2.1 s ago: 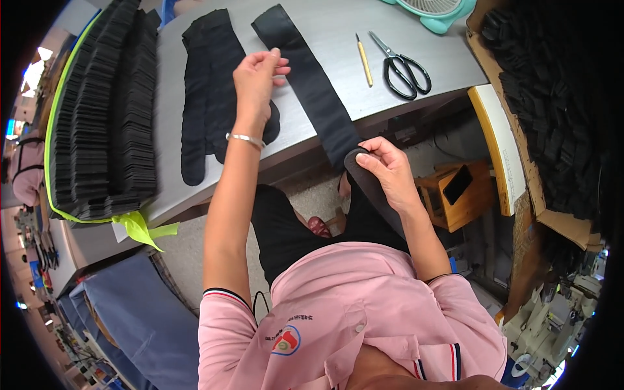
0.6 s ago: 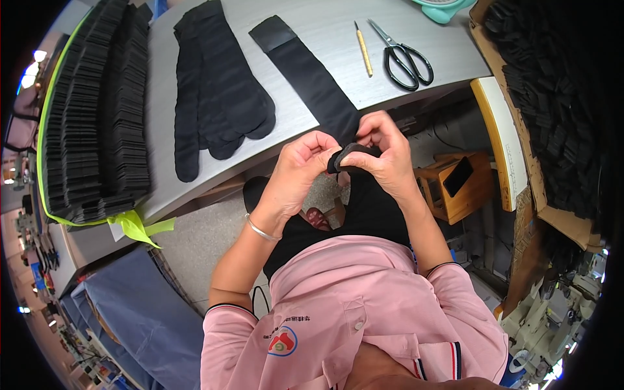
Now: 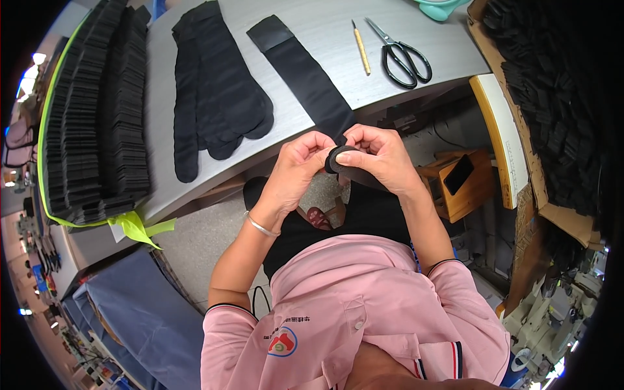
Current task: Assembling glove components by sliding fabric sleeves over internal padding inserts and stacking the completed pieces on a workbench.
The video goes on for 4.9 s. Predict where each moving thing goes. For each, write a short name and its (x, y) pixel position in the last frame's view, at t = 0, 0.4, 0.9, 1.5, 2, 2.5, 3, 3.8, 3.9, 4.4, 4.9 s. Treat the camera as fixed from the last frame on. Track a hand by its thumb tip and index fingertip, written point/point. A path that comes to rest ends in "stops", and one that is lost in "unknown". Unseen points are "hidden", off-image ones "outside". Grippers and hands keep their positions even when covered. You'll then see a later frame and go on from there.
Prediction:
gray foam padding insert: (366, 176) (361, 175) (362, 178) (362, 177) (357, 170) (356, 171) (352, 166) (356, 173) (354, 171) (354, 176) (351, 175)
left hand: (337, 151)/(336, 153) (332, 146)/(332, 149) (334, 149)/(334, 151) (331, 146)/(331, 149) (338, 152)/(338, 151) (327, 142)/(328, 143) (336, 159)/(339, 163) (320, 145)/(324, 143) (324, 147)/(328, 145) (330, 156)/(332, 156) (322, 145)/(321, 145)
right hand: (341, 156)/(347, 153) (337, 154)/(342, 146) (339, 154)/(344, 149) (340, 155)/(346, 152) (342, 156)/(349, 152) (340, 159)/(350, 151) (342, 163)/(349, 157) (344, 171)/(342, 155) (341, 161)/(342, 149) (334, 163)/(340, 156) (335, 153)/(340, 150)

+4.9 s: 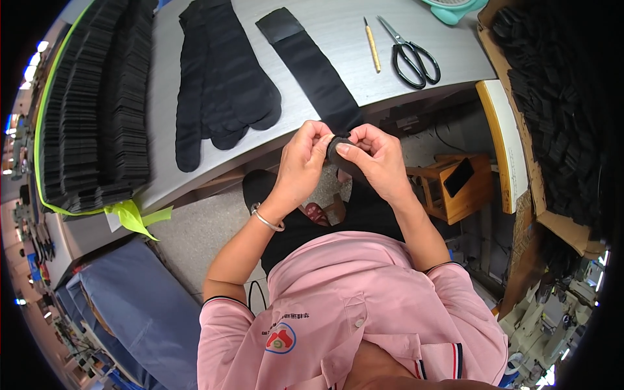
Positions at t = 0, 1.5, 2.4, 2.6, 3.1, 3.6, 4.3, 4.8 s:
black fabric sleeve: (320, 79) (321, 82) (318, 84) (326, 85) (325, 87) (315, 86) (318, 85) (309, 89)
gray foam padding insert: (357, 172) hidden hidden hidden (380, 182) hidden hidden hidden
left hand: (329, 139)/(328, 140) (359, 151)/(351, 148) (357, 150)/(353, 147) (370, 158)/(369, 153) (345, 138)/(349, 134) (353, 154)/(347, 154) (357, 146)/(354, 141) (358, 140)/(353, 139)
right hand: (342, 148)/(347, 145) (364, 148)/(371, 139) (367, 147)/(372, 140) (365, 141)/(373, 136) (364, 146)/(369, 139) (361, 153)/(365, 144) (365, 142)/(369, 136) (367, 139)/(372, 137)

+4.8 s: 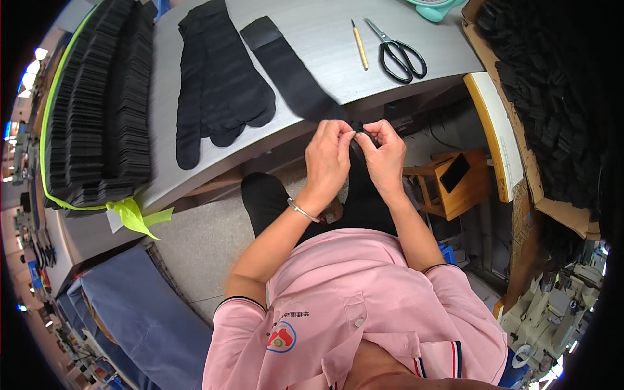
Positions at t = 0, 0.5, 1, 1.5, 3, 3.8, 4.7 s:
gray foam padding insert: hidden (373, 162) (370, 162) (360, 174) (353, 174) (355, 179) hidden
left hand: (349, 135)/(345, 134) (340, 141)/(343, 143) (346, 135)/(347, 134) (353, 138)/(359, 139) (346, 143)/(342, 141) (345, 131)/(356, 132) (339, 126)/(349, 133)
right hand: (358, 134)/(364, 132) (364, 127)/(370, 125) (364, 127)/(371, 128) (360, 137)/(371, 126) (355, 139)/(359, 135) (349, 144)/(353, 141) (341, 133)/(346, 132)

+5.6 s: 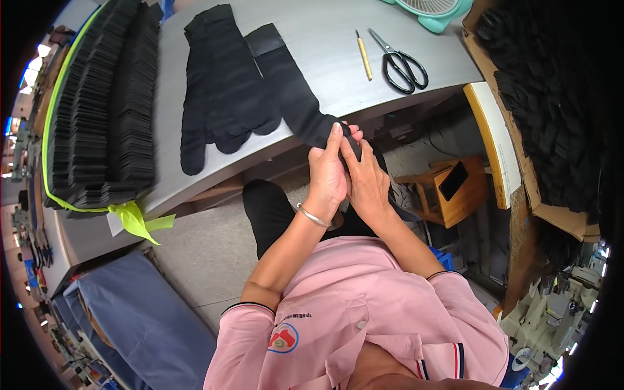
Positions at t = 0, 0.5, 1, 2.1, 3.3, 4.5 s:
black fabric sleeve: (294, 97) (300, 100) (305, 91) (328, 93) (320, 101) (331, 100)
left hand: (337, 125)/(348, 127) (334, 123)/(347, 128) (325, 103)/(345, 113) (350, 122)/(361, 128) (346, 123)/(359, 132) (342, 113)/(358, 122)
right hand: (350, 163)/(342, 134) (358, 180)/(345, 146) (356, 158)/(344, 133) (358, 153)/(356, 139) (351, 159)/(353, 162) (355, 176)/(352, 140)

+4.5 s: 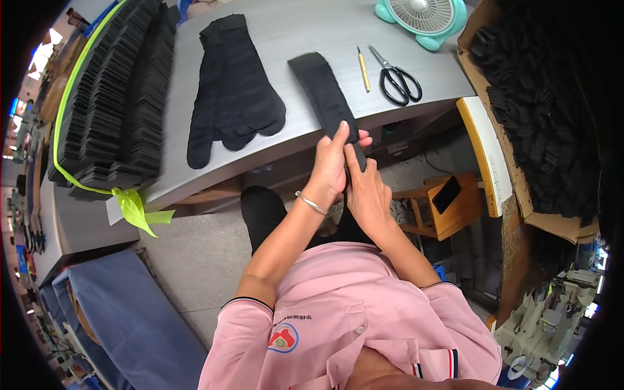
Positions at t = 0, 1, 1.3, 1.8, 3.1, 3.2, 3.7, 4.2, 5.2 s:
black fabric sleeve: (333, 109) (329, 107) (319, 111) (312, 111) (340, 114) (342, 114) (300, 98) (295, 129) (307, 185)
gray foam padding insert: hidden hidden (392, 208) (386, 204) (348, 179) (348, 178) (326, 163) (322, 176) (339, 225)
wooden-handled awl: (364, 70) (364, 70) (364, 70) (364, 70) (364, 70) (364, 70) (364, 70) (348, 68) (330, 163)
left hand: (343, 121)/(358, 131) (343, 132)/(356, 140) (340, 129)/(349, 137) (332, 131)/(347, 142) (354, 145)/(363, 155) (354, 154)/(362, 162) (309, 97)/(300, 89) (289, 100)/(290, 94) (273, 156)/(277, 141)
right hand: (353, 182)/(351, 146) (349, 174)/(346, 156) (348, 174)/(348, 163) (347, 171)/(339, 150) (326, 62)/(332, 75) (331, 62)/(336, 75) (328, 52)/(331, 61) (346, 70)/(348, 68) (316, 163)/(306, 147)

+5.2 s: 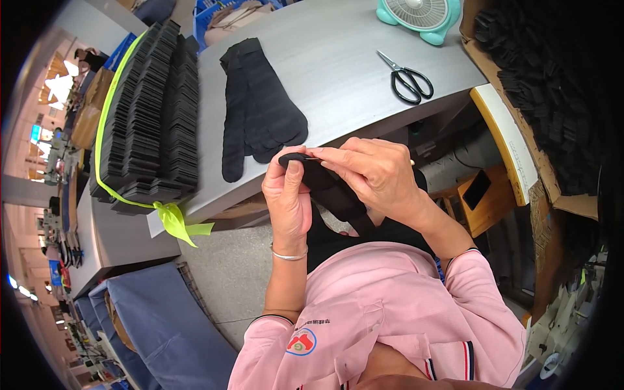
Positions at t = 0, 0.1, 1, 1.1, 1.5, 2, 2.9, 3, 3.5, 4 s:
black fabric sleeve: (327, 187) (327, 188) (332, 191) (332, 193) (333, 195) (333, 195) (337, 121) (338, 119) (341, 115) (342, 122)
gray foam padding insert: (359, 221) (359, 222) (360, 222) (359, 224) (350, 220) (350, 220) (347, 191) (349, 185) (358, 175) (357, 183)
wooden-handled awl: (336, 162) (342, 162) (342, 159) (339, 164) (343, 165) (341, 166) (351, 78) (347, 76) hidden hidden
left hand: (294, 164)/(296, 150) (295, 164)/(298, 150) (311, 164)/(313, 151) (310, 166)/(312, 153) (315, 168)/(319, 157) (316, 168)/(320, 157) (350, 150)/(356, 148) (351, 150)/(359, 151) (352, 132)/(363, 141) (328, 146)/(366, 149)
right hand: (331, 166)/(320, 152) (333, 167)/(322, 154) (349, 164)/(342, 151) (342, 171)/(336, 159) (344, 170)/(340, 161) (347, 170)/(339, 162) (330, 81)/(344, 91) (328, 78)/(339, 86) (324, 75)/(336, 80) (322, 72)/(336, 77)

